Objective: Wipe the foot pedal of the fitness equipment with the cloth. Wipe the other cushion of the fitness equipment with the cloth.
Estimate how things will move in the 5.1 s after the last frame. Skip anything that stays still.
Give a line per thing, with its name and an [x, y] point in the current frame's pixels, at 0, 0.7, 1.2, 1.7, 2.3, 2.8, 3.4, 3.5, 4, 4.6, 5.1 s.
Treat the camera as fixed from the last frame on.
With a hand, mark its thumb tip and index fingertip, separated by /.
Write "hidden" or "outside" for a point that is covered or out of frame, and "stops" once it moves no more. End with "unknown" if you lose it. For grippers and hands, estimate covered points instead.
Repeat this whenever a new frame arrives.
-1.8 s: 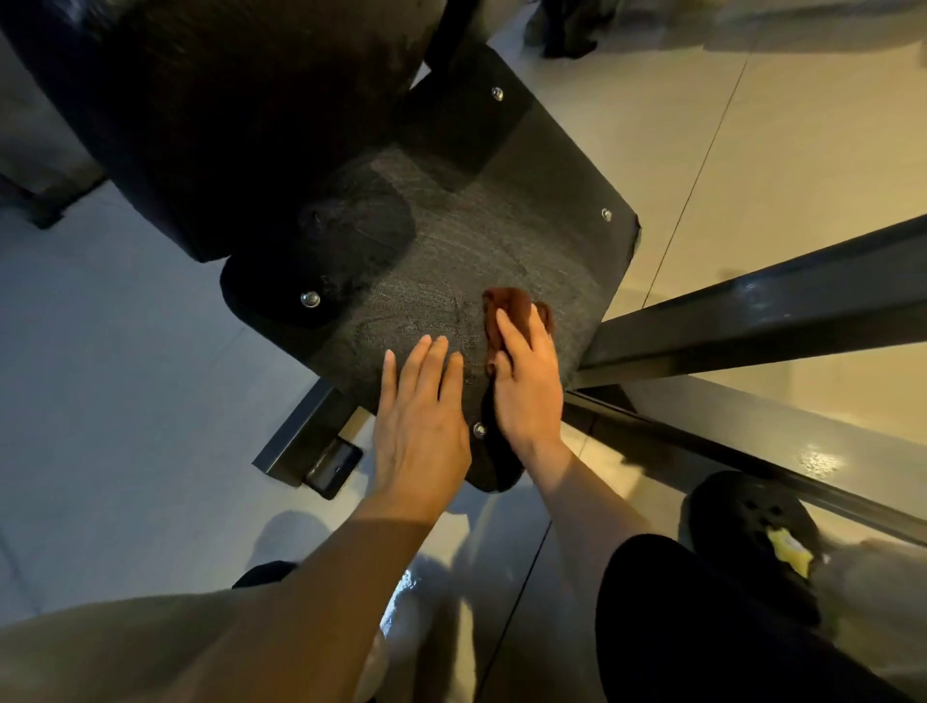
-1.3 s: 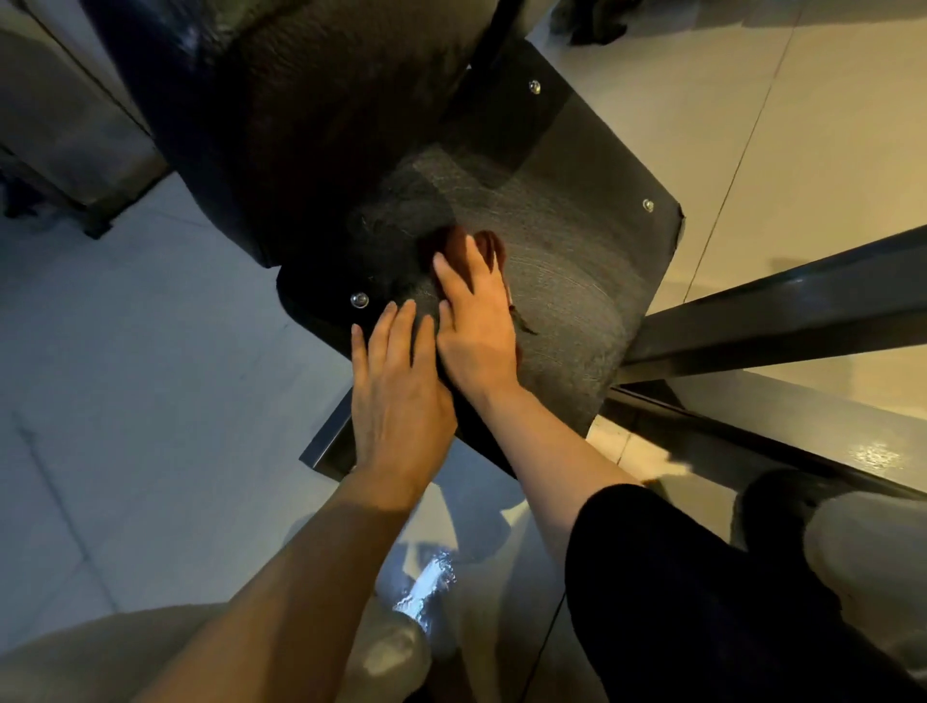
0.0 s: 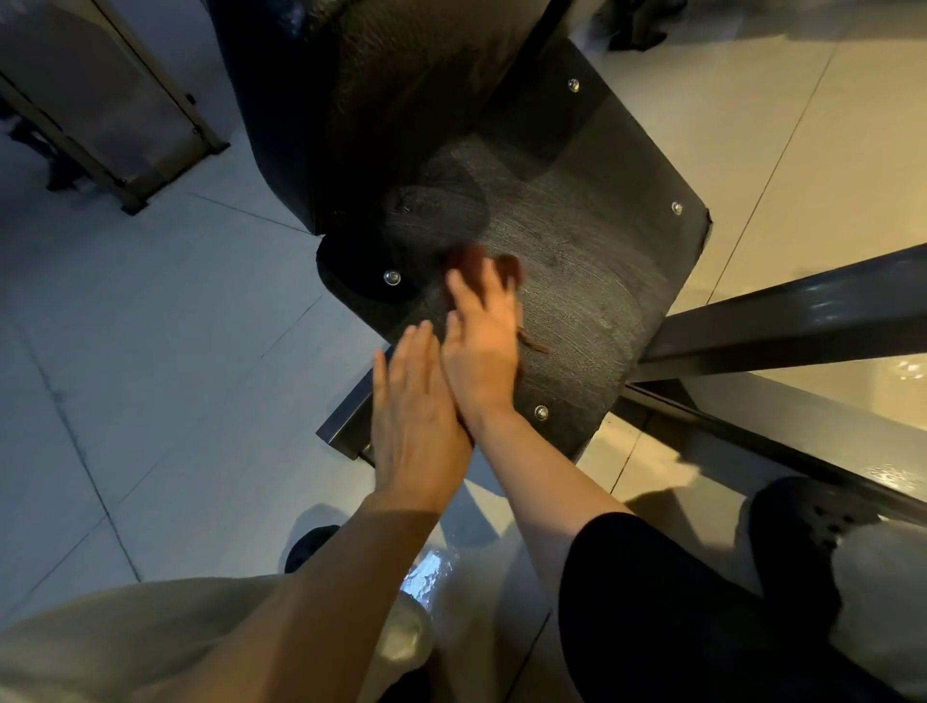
reddish-brown cloth: [484, 278] [480, 213] [408, 220] [464, 286] [445, 327] [433, 301] [446, 282] [449, 285] [484, 278] [573, 336] hidden
left hand: [465, 388]/[434, 328] [404, 355]/[394, 292] [424, 359]/[400, 306] [430, 410]/[408, 347] [449, 431]/[414, 359] [428, 414]/[399, 341] [440, 428]/[406, 346] [436, 439]/[411, 355] [423, 409]/[401, 330] [524, 373]/[515, 319] unknown
right hand: [461, 313]/[463, 273] [446, 232]/[458, 193] [384, 263]/[367, 222] [437, 329]/[430, 291] [432, 372]/[420, 332] [415, 346]/[408, 302] [419, 323]/[415, 278] [436, 327]/[428, 281] [454, 311]/[464, 265] [566, 366]/[596, 317] unknown

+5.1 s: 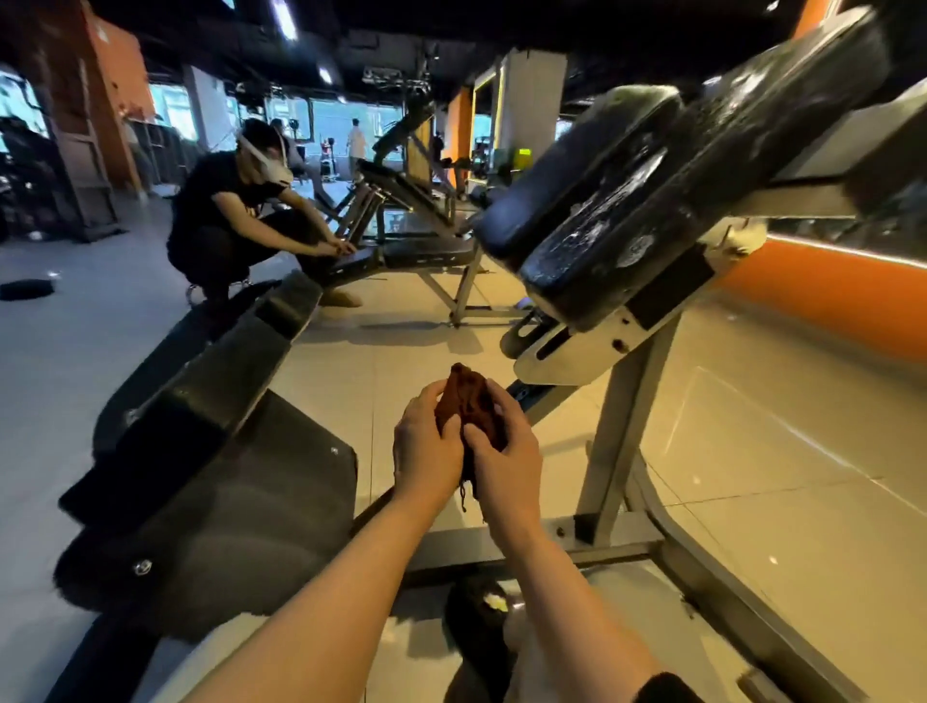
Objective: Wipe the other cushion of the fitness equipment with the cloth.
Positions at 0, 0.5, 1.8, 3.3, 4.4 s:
reddish-brown cloth: [468, 406] [605, 263] [835, 48] [746, 110] [646, 195]
left hand: [452, 414]/[449, 377] [562, 308]/[551, 249] [728, 173]/[737, 112] [699, 165]/[720, 118] [580, 243]/[601, 224]
right hand: [466, 424]/[478, 382] [576, 313]/[605, 254] [776, 71]/outside [695, 142]/[740, 96] [626, 222]/[676, 160]

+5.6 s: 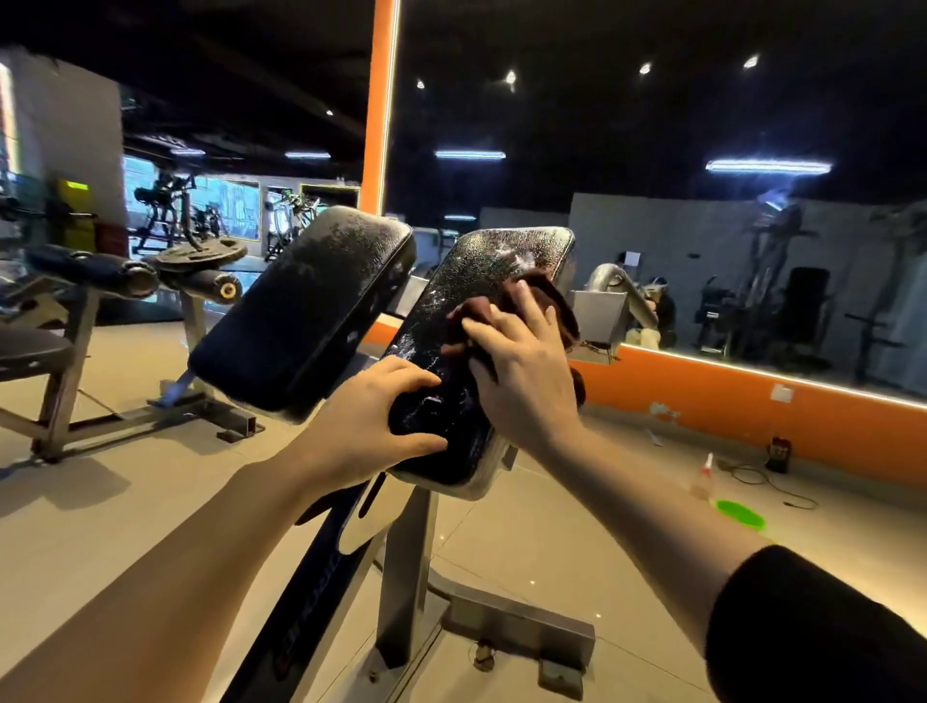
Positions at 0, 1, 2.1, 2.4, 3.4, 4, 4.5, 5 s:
reddish-brown cloth: [510, 319] [444, 309] [347, 461] [395, 408] [253, 491] [282, 459] [245, 478] [465, 368]
left hand: [443, 439]/[443, 379] [426, 438]/[395, 368] [355, 507]/[335, 431] [379, 522]/[345, 429] [186, 431]/[198, 423] [275, 446]/[241, 399] [222, 407]/[212, 399] [487, 364]/[473, 317]
right hand: [472, 351]/[464, 323] [437, 329]/[427, 321] [355, 471]/[339, 474] [402, 420]/[380, 404] [271, 403]/[258, 408] [269, 352]/[250, 364] [255, 434]/[240, 385] [509, 313]/[510, 295]

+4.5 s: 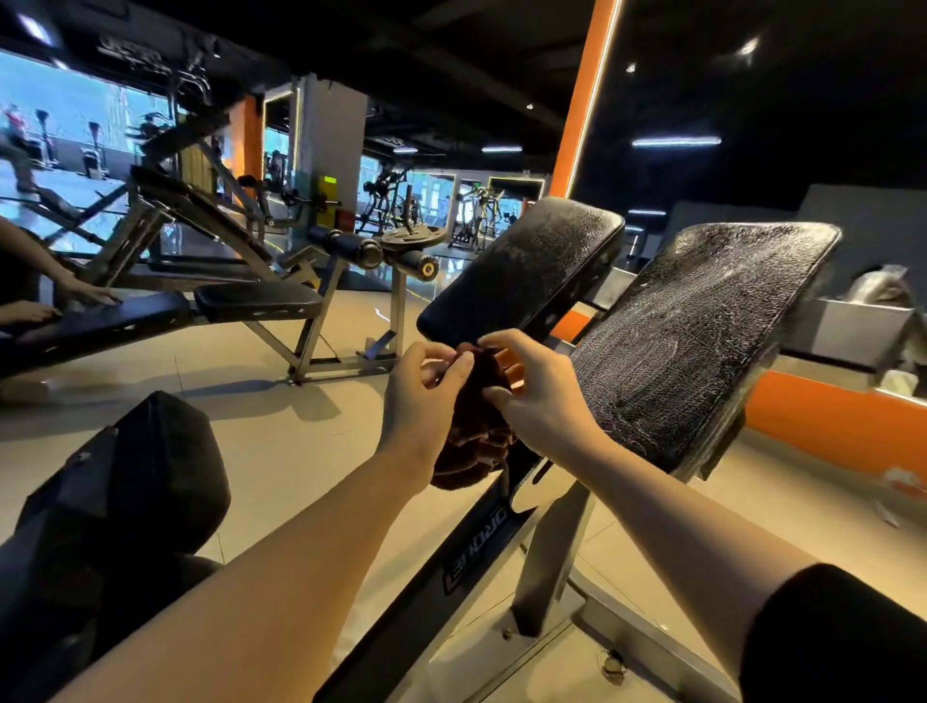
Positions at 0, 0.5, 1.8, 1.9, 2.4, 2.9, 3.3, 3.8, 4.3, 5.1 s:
reddish-brown cloth: [472, 417] [683, 364] [761, 234] [746, 227] [685, 239] [710, 222] [769, 225] [741, 240] [697, 268] [661, 281]
left hand: [466, 358]/[457, 350] [711, 363]/[700, 313] [772, 258]/[775, 221] [751, 248]/[751, 220] [686, 266]/[691, 240] [714, 244]/[732, 232] [782, 242]/[799, 216] [760, 267]/[774, 231] [715, 299]/[728, 257] [678, 299]/[673, 279]
right hand: [483, 384]/[478, 343] [746, 314]/[747, 296] [815, 260]/[829, 244] [815, 261]/[823, 249] [805, 260]/[823, 240] [809, 260]/[836, 221] [828, 263]/[819, 244] [817, 269]/[817, 255] [805, 276]/[833, 237] [782, 305]/[810, 267]

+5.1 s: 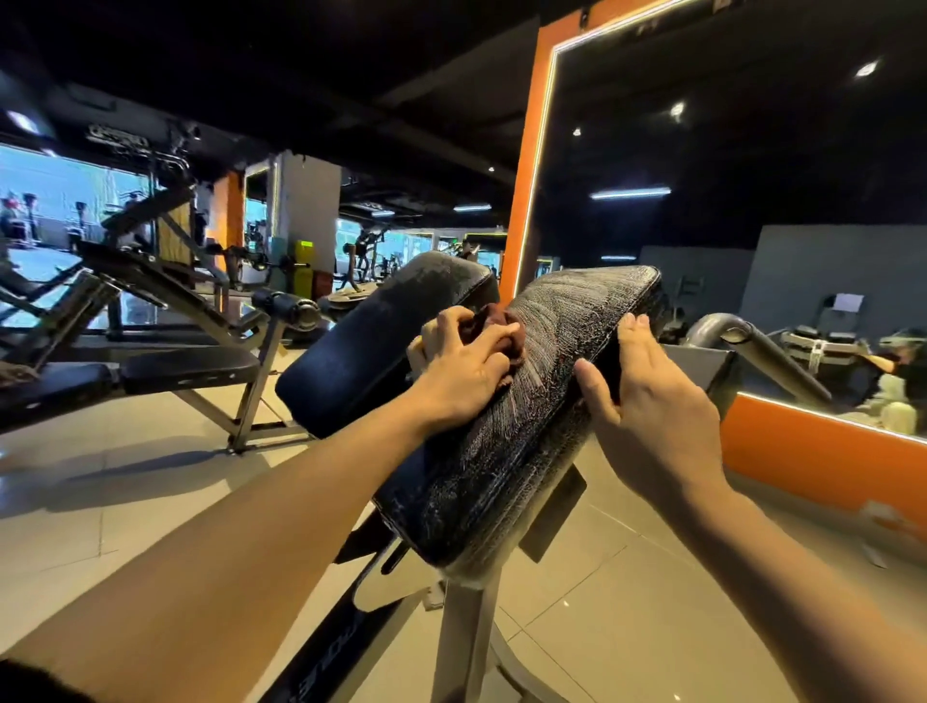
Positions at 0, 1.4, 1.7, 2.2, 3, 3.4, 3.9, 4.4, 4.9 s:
reddish-brown cloth: [492, 333] [587, 331] [597, 304] [526, 363] [415, 497] [402, 544] [436, 559] [470, 499] [499, 475]
left hand: [504, 352]/[511, 330] [632, 320]/[635, 276] [631, 279]/[636, 258] [568, 324]/[584, 294] [444, 474]/[452, 411] [418, 518]/[421, 443] [463, 528]/[465, 445] [511, 465]/[511, 391] [538, 450]/[543, 368]
right hand: [578, 355]/[623, 310] [650, 334]/[653, 296] [650, 336]/[653, 294] [593, 374]/[617, 323] [484, 499]/[538, 430] [482, 507]/[534, 437] [485, 534]/[523, 454] [527, 539]/[527, 452] [559, 516]/[551, 468]

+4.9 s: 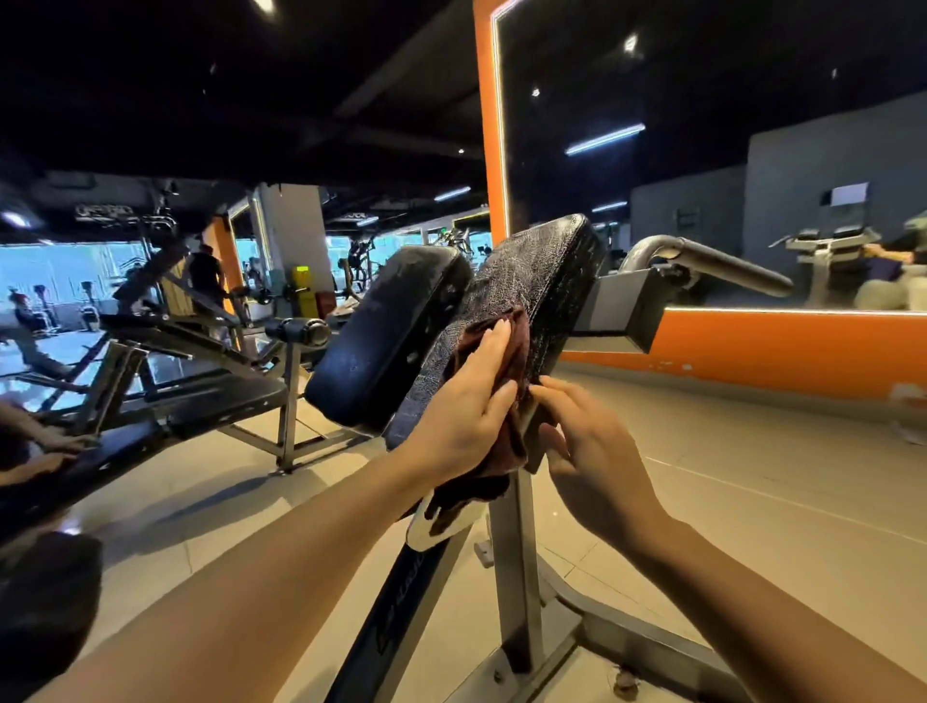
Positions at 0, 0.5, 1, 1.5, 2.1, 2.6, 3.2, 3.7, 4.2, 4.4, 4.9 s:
reddish-brown cloth: [485, 406] [499, 358] [474, 351] [463, 335] [504, 301] [511, 291] [514, 319] [475, 332] [460, 373] [469, 372] [452, 426]
left hand: [510, 380]/[502, 317] [510, 326]/[506, 279] [475, 325]/[477, 287] [464, 314]/[467, 287] [521, 267]/[522, 235] [527, 265]/[531, 232] [532, 293]/[552, 244] [493, 310]/[506, 267] [477, 344]/[483, 301] [480, 338]/[478, 297] [473, 397]/[477, 340]
right hand: [526, 418]/[523, 391] [563, 381]/[552, 339] [507, 346]/[526, 311] [507, 346]/[527, 313] [516, 345]/[533, 311] [518, 345]/[532, 311] [512, 361]/[535, 323] [512, 351]/[535, 331] [509, 349]/[530, 337] [515, 356]/[531, 341] [502, 367]/[522, 340]

